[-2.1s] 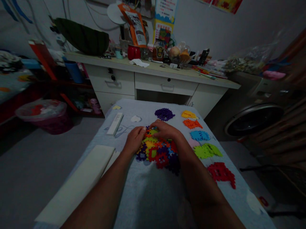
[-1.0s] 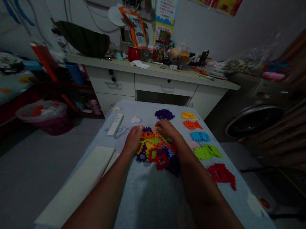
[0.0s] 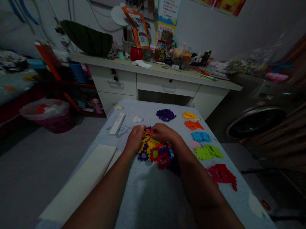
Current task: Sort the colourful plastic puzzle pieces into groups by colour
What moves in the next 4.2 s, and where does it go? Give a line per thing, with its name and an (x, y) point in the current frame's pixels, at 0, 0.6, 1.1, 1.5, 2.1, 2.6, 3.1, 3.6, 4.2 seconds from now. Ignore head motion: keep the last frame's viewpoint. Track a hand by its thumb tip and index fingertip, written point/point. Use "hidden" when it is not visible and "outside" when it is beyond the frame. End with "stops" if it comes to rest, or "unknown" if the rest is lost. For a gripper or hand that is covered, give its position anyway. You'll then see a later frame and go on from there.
orange puzzle piece: (151, 133) (183, 110) (198, 122) (197, 124) hidden hidden hidden hidden hidden
light blue square frame piece: (165, 128) (165, 130) (165, 130) (165, 130) (165, 128) (164, 135) (166, 141) stops
yellow square frame piece: (159, 129) (159, 129) (159, 129) (159, 129) (159, 129) (159, 129) (158, 130) (166, 127) (186, 114)
left hand: (142, 126)/(146, 128) (143, 126)/(146, 128) (144, 127)/(147, 128) (145, 127)/(147, 128) (145, 128)/(147, 129) (144, 127)/(147, 129) (146, 128)/(148, 129) (149, 130)/(151, 132) (149, 130)/(150, 132)
right hand: (153, 136)/(153, 136) (184, 115)/(183, 114) (201, 125)/(199, 124) (202, 127)/(199, 125) (166, 129)/(164, 124) (165, 131)/(162, 133) (160, 134)/(160, 132) (170, 126)/(169, 129) (189, 113)/(191, 113)

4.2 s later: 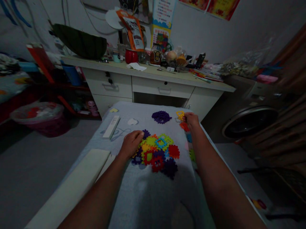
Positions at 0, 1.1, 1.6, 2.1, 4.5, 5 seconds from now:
yellow puzzle piece: hidden (138, 140) (138, 140) (136, 142) (189, 118) hidden
left hand: (143, 133)/(144, 135) (138, 131)/(140, 132) (134, 129)/(137, 130) (131, 128)/(136, 129) (140, 131)/(142, 133) (138, 130)/(141, 132)

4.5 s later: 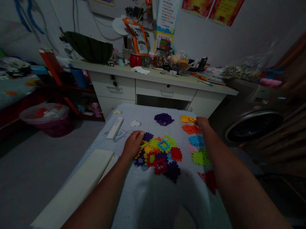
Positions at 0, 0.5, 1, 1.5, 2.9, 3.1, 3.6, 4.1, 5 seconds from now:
lime green frame piece: (154, 142) (154, 142) (145, 139) (148, 140) stops
solid yellow puzzle piece: hidden hidden (138, 150) (138, 150) (173, 118) (182, 113) (187, 116) (191, 119) hidden
left hand: (143, 133)/(145, 135) (141, 132)/(144, 134) (136, 130)/(141, 131) (133, 128)/(139, 130) (143, 132)/(146, 134) (143, 132)/(146, 134) (143, 132)/(146, 134) (143, 132)/(146, 134) (134, 128)/(139, 129)
right hand: (194, 117)/(195, 117) (156, 137)/(153, 136) (150, 144)/(146, 143) (152, 141)/(145, 140) (175, 118)/(178, 117) (184, 114)/(186, 113) unknown

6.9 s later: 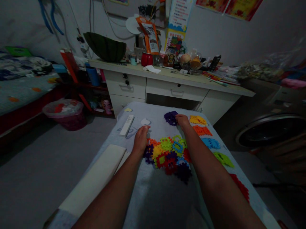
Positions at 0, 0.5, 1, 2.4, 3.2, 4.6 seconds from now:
purple puzzle piece: (149, 149) (149, 149) (149, 150) (171, 117) hidden hidden
purple puzzle piece: (172, 156) (172, 156) (172, 156) (172, 156) (172, 156) (179, 154)
left hand: (146, 127)/(150, 127) (147, 127)/(150, 128) (142, 126)/(147, 127) (149, 128)/(150, 128) (153, 133)/(154, 131) (159, 144)/(158, 144)
right hand: (175, 118)/(175, 116) (178, 125)/(176, 122) (149, 160)/(147, 149) (173, 121)/(171, 117) (177, 127)/(175, 123) (181, 159)/(172, 149)

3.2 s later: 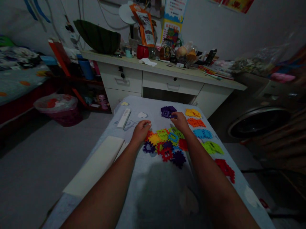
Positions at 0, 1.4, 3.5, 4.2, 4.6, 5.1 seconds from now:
purple puzzle piece: (168, 146) (174, 143) (173, 116) hidden hidden hidden
solid purple square piece: (178, 158) (178, 158) (178, 158) (179, 155) (178, 151) (179, 142)
left hand: (150, 125)/(150, 123) (156, 134)/(155, 135) stops
right hand: (172, 120)/(171, 115) (176, 148)/(168, 139) (179, 121)/(179, 118) (178, 162)/(177, 147) (177, 155)/(175, 148) (183, 138)/(181, 143)

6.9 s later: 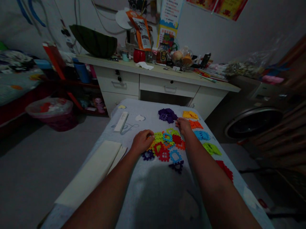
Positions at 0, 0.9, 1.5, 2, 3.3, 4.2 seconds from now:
purple triangular frame piece: (177, 167) (176, 167) (178, 154) (180, 145) (168, 113) hidden
left hand: (153, 137)/(154, 137) (154, 136)/(154, 137) (149, 130)/(152, 132) (153, 132)/(155, 133) (155, 135)/(156, 137) (152, 131)/(153, 132)
right hand: (177, 121)/(179, 118) (176, 176)/(176, 160) (174, 151)/(174, 155) (184, 141)/(178, 142) (170, 117)/(169, 113) (165, 135)/(162, 132)

